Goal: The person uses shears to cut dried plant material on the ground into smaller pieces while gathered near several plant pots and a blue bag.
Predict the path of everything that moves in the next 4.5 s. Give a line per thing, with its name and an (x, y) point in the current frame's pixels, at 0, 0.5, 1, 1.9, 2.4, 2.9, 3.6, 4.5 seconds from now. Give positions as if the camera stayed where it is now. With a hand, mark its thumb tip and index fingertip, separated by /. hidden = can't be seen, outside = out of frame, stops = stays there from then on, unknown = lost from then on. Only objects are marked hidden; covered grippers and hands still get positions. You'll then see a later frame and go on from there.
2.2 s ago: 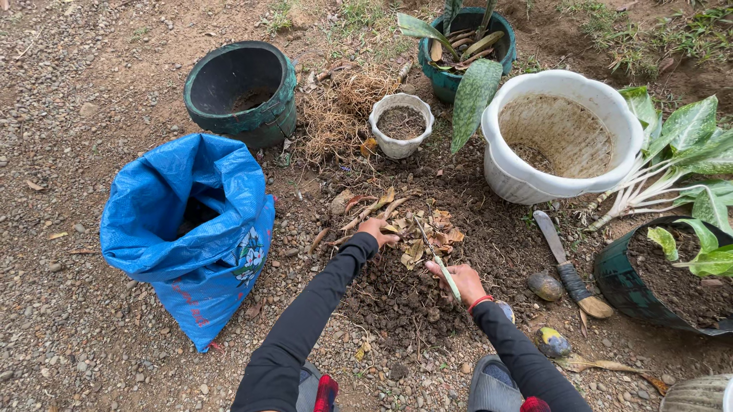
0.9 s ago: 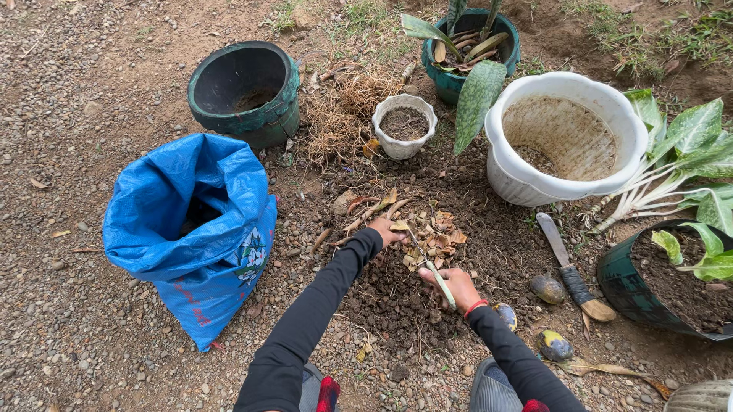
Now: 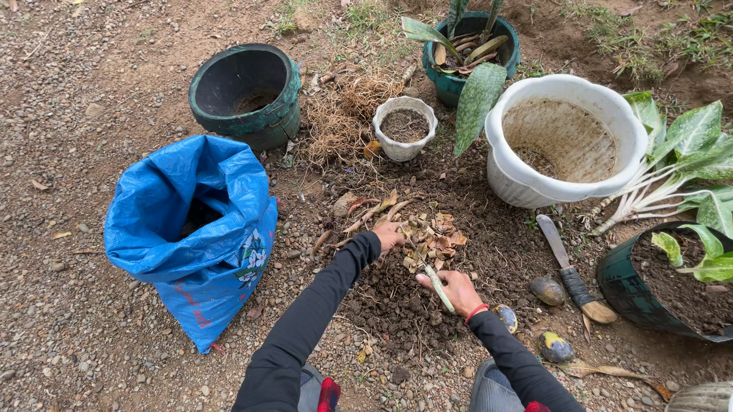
left hand: (406, 238)/(408, 228) (400, 222)/(405, 212) (411, 234)/(413, 231) (407, 232)/(408, 226) (408, 225)/(409, 220) (404, 223)/(406, 218) (410, 242)/(410, 235) (376, 232)/(365, 231)
right hand: (419, 278)/(432, 292) (425, 278)/(428, 283) (422, 273)/(430, 289) (419, 274)/(433, 293) (424, 274)/(438, 294) (426, 278)/(436, 296) (424, 279)/(437, 292) (432, 268)/(431, 271)

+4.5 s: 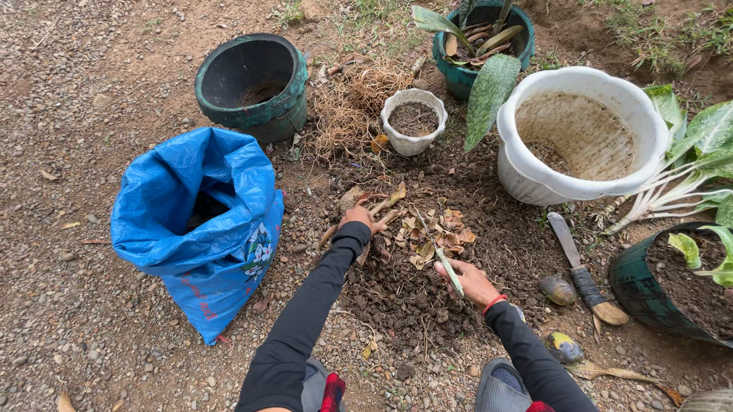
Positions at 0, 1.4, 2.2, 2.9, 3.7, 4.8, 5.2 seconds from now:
scissors with pale green handles: (440, 253) (450, 241) (443, 213) (445, 203) (437, 202) (446, 202) (450, 204)
bunch of long dried leaves: (379, 211) (404, 202) (424, 233) (431, 225) (430, 222) (425, 234) (430, 233)
left hand: (382, 228)/(371, 227) (406, 211)/(401, 205) (426, 238)/(421, 235) (422, 231)/(428, 217) (431, 208)/(427, 193) (432, 240)/(431, 245) (436, 236)/(423, 233)
right hand: (438, 266)/(437, 269) (448, 252)/(448, 264) (438, 232)/(435, 231) (438, 225)/(437, 223) (432, 228)/(430, 226) (436, 224)/(435, 224) (438, 227)/(437, 226)

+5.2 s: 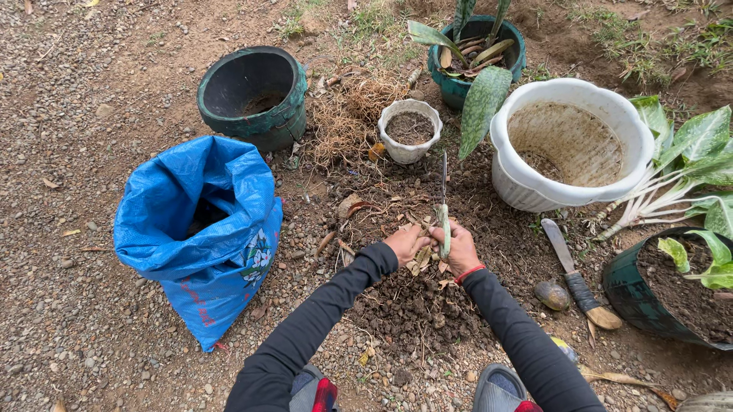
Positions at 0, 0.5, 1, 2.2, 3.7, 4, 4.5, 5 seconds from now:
scissors with pale green handles: (444, 206) (452, 216) (434, 271) (429, 273) (433, 276) (428, 275) (429, 271) (429, 268)
bunch of long dried leaves: (426, 235) (402, 236) (415, 246) (407, 238) (399, 241) (408, 243) stops
left hand: (432, 238)/(420, 236) (405, 228)/(411, 226) (427, 243)/(420, 250) (409, 250)/(395, 222) (405, 231)/(403, 233) (414, 236)/(408, 247) (406, 237)/(404, 249) (406, 241)/(405, 238)
right hand: (433, 229)/(432, 228) (446, 234)/(444, 234) (434, 284)/(438, 288) (428, 285)/(432, 294) (430, 286)/(441, 302) (426, 283)/(431, 298) (425, 284)/(439, 296) (422, 278)/(438, 294)

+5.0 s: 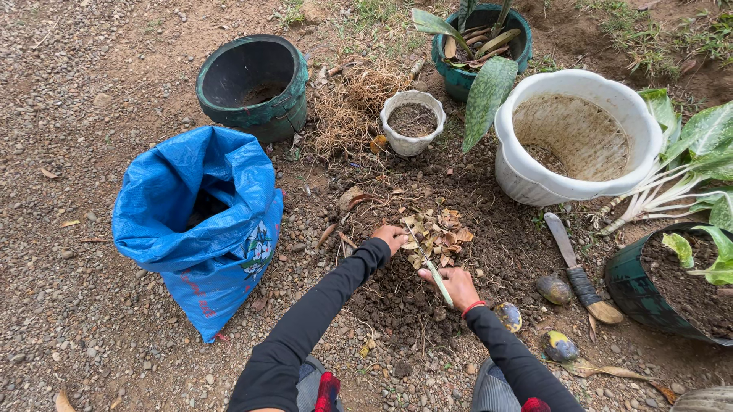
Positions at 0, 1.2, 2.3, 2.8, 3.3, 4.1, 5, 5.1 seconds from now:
bunch of long dried leaves: (410, 241) (405, 234) (409, 244) (406, 229) (406, 227) hidden hidden hidden

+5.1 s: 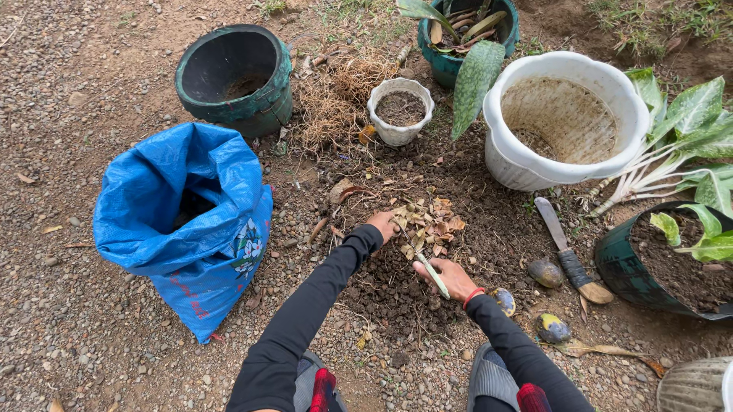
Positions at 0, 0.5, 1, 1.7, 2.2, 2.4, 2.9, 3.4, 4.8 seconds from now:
left hand: (398, 222)/(403, 223) (397, 216)/(397, 211) (394, 222)/(394, 216) (392, 215)/(386, 208) (379, 220)/(382, 216) (384, 259)/(373, 250) (385, 221)/(384, 219) (382, 213)/(385, 211) (382, 215)/(383, 208)

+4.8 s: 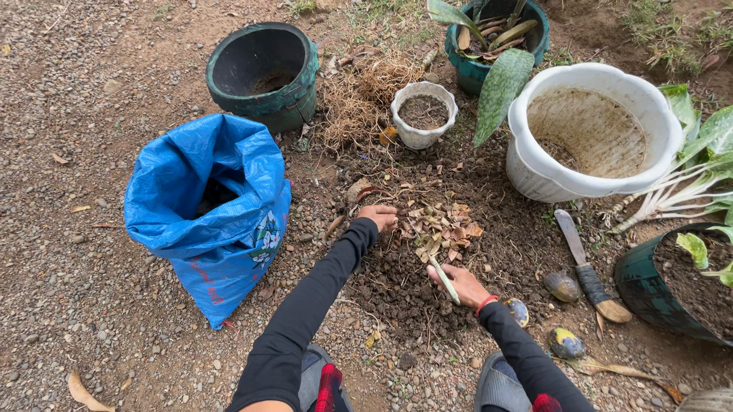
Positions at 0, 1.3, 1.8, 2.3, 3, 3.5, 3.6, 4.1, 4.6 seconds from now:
scissors with pale green handles: (433, 261) (441, 253) (435, 248) (438, 245) (440, 246) (433, 252) stops
bunch of broad brown dried leaves and stalks: hidden (360, 240) (346, 224) (344, 226) (367, 196) (359, 193) (370, 196) (405, 222) (410, 227)
left hand: (400, 214)/(402, 207) (353, 231)/(354, 225) (344, 221)/(330, 216) (345, 225)/(334, 210) (364, 194)/(358, 181) (354, 197)/(346, 197) (363, 197)/(358, 196) (406, 219)/(400, 209) (412, 226)/(409, 230)

